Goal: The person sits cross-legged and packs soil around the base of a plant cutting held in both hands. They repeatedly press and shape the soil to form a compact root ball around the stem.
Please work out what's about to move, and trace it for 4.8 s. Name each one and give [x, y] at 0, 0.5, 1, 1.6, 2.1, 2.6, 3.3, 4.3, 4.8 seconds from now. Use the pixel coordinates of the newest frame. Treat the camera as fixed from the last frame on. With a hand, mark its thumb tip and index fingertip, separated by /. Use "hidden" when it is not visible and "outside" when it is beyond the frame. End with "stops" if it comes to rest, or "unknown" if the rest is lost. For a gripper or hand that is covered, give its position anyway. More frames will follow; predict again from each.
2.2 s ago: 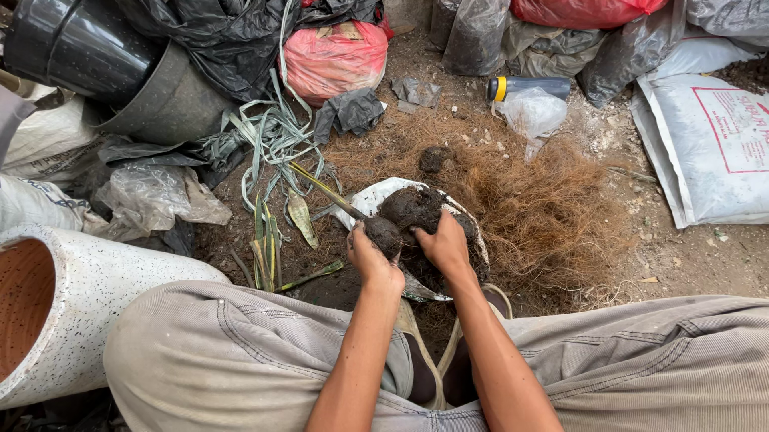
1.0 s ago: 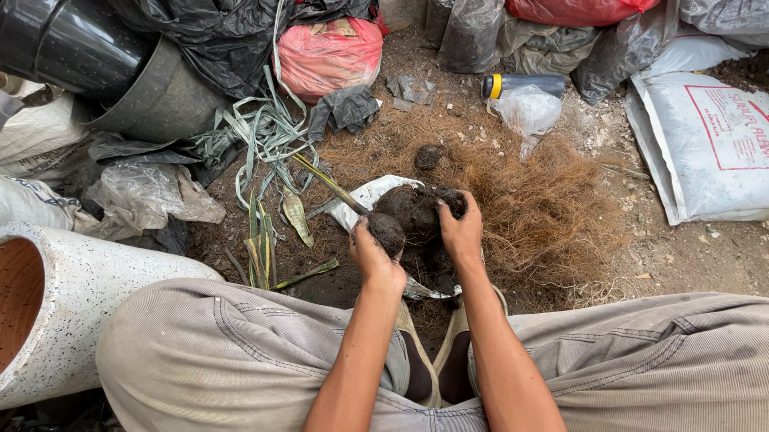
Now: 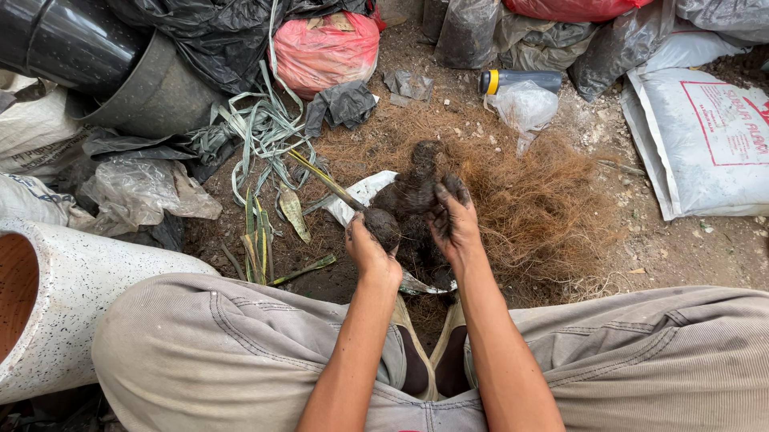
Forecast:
plant cutting with soil root ball: [379, 226] [377, 226] [380, 226] [379, 226] [380, 225] [385, 225] [387, 208] [393, 207] [394, 207]
left hand: [360, 216]/[362, 213] [357, 218]/[361, 214] [358, 215]/[361, 213] [359, 218]/[362, 214] [359, 216]/[364, 214] [361, 214]/[372, 209] [385, 197]/[378, 195] [395, 198]/[385, 190] [386, 196]/[381, 188]
right hand: [440, 189]/[444, 178] [403, 233]/[422, 187] [405, 226]/[410, 201] [414, 210]/[431, 201] [425, 193]/[430, 178] [438, 190]/[433, 183] [414, 206]/[415, 192] [417, 195]/[418, 199] [416, 207]/[432, 203]

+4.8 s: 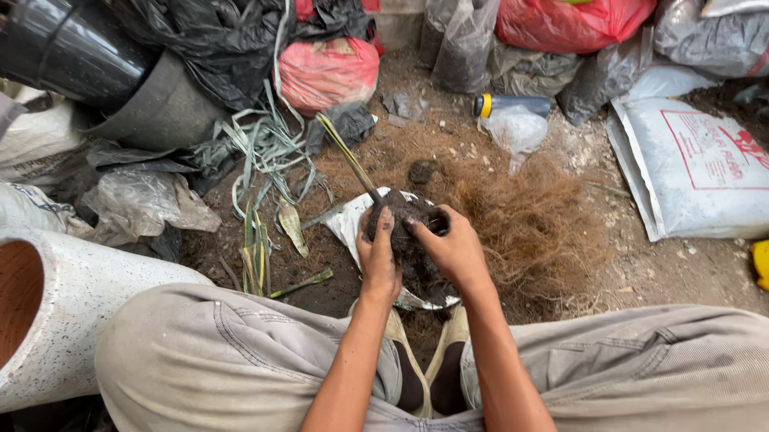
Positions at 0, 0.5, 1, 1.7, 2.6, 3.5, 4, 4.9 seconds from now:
plant cutting with soil root ball: [394, 222] [409, 225] [417, 234] [404, 229] [400, 228] [403, 221] [399, 224] [432, 239]
left hand: [386, 211]/[382, 204] [405, 216]/[413, 206] [395, 217]/[412, 200] [379, 211]/[404, 204] [367, 211]/[389, 208] [379, 212]/[386, 206] [362, 213]/[388, 208] [449, 233]/[444, 216]
right hand: [415, 222]/[430, 218] [432, 223]/[421, 227] [448, 218]/[429, 214] [420, 237]/[418, 217] [411, 261]/[412, 226] [411, 240]/[415, 231] [406, 248]/[425, 217] [439, 223]/[424, 218]

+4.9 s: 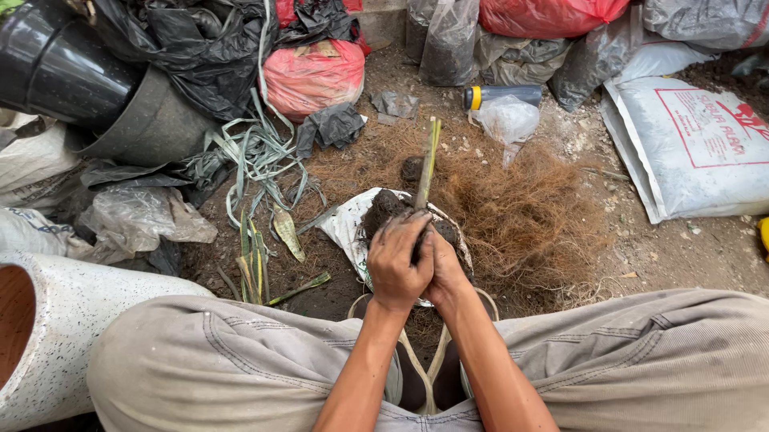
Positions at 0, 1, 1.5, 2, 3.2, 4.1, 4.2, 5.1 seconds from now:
plant cutting with soil root ball: [417, 238] [416, 236] [422, 243] [430, 239] [435, 230] [422, 199] [420, 199] [459, 225]
left hand: [431, 231]/[426, 213] [391, 212]/[405, 198] [429, 235]/[429, 214] [414, 238]/[405, 192] [440, 217]/[437, 199] [412, 185]/[410, 170] [407, 186]/[405, 173] [467, 220]/[468, 194]
right hand: [425, 221]/[410, 217] [437, 219]/[420, 221] [432, 222]/[421, 222] [449, 215]/[430, 214] [452, 218]/[435, 215] [439, 191]/[422, 187] [440, 192]/[419, 188] [472, 215]/[454, 210]

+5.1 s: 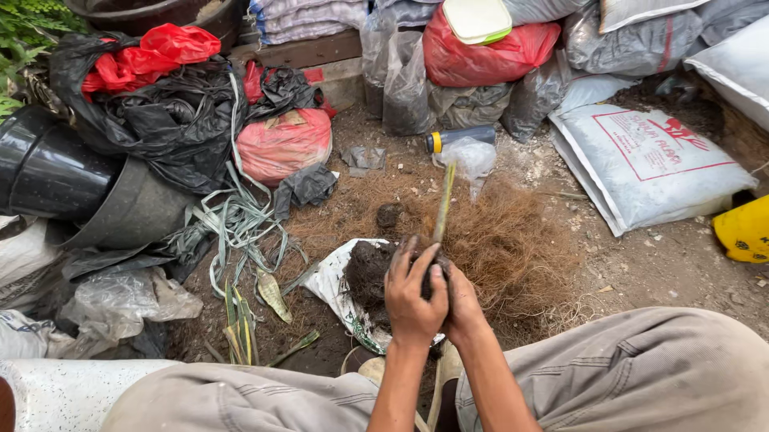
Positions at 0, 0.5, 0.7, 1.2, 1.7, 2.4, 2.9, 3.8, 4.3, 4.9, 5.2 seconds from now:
plant cutting with soil root ball: [430, 274] [407, 285] [406, 288] [414, 283] [420, 277] [416, 280] [419, 276] [415, 281] [406, 282] [406, 276] [413, 277]
left hand: [435, 269]/[432, 245] [412, 283]/[405, 258] [406, 283]/[408, 265] [422, 283]/[414, 256] [400, 265]/[405, 247] [418, 272]/[419, 255] [414, 271]/[408, 248] [399, 268]/[394, 249] [378, 264]/[393, 251] [390, 269]/[393, 252] [403, 264]/[393, 245]
right hand: [442, 261]/[426, 258] [424, 267]/[407, 264] [419, 265]/[404, 263] [429, 260]/[415, 257] [431, 258]/[412, 252] [432, 263]/[418, 258] [430, 259]/[419, 258] [430, 260]/[417, 259] [416, 261]/[402, 263] [417, 264]/[404, 267] [425, 261]/[416, 260]

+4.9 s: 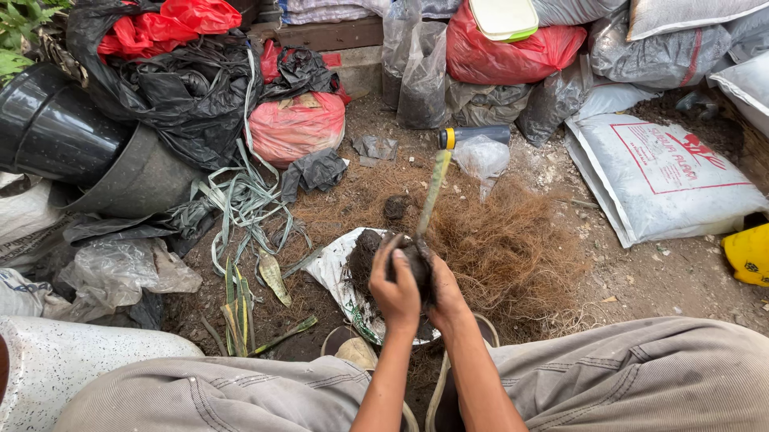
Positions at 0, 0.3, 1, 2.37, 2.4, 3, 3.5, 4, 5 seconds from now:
plant cutting with soil root ball: [412, 263] [419, 264] [422, 268] [423, 274] [423, 271] [419, 273] [416, 267] [412, 269] [412, 262]
left hand: [397, 254]/[400, 238] [412, 249]/[402, 230] [410, 252]/[393, 230] [431, 260]/[421, 233] [430, 260]/[425, 235] [431, 264]/[423, 238] [382, 251]/[366, 235] [388, 245]/[400, 234] [410, 249]/[405, 239]
right hand: [424, 252]/[410, 254] [431, 249]/[422, 248] [436, 248]/[425, 246] [434, 248]/[421, 247] [433, 249]/[421, 247] [430, 251]/[420, 250] [435, 245]/[420, 240] [428, 248]/[414, 244] [422, 253]/[408, 252]

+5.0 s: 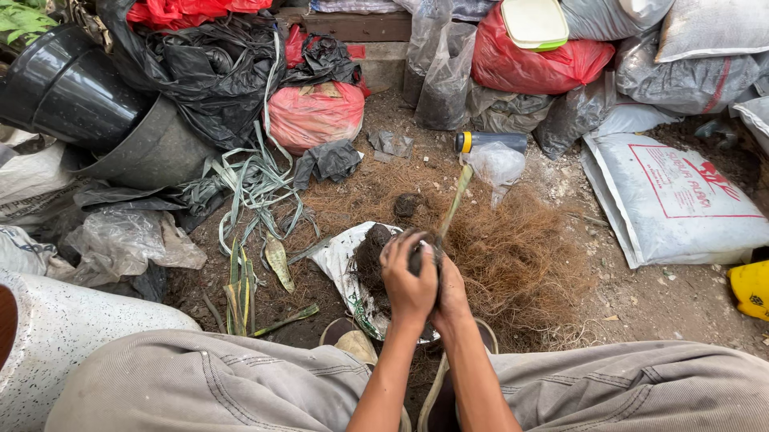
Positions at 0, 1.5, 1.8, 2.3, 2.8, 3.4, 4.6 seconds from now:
plant cutting with soil root ball: [427, 259] [419, 268] [420, 266] [428, 260] [423, 265] [419, 266] [409, 265]
left hand: [427, 246]/[423, 235] [389, 233]/[410, 240] [431, 255]/[421, 239] [430, 248]/[425, 231] [399, 233]/[417, 231] [392, 238]/[416, 233] [364, 241]/[389, 231]
right hand: [437, 252]/[422, 249] [434, 248]/[420, 248] [432, 249]/[420, 252] [441, 246]/[427, 242] [436, 248]/[422, 245] [434, 251]/[421, 246] [422, 251]/[409, 251]

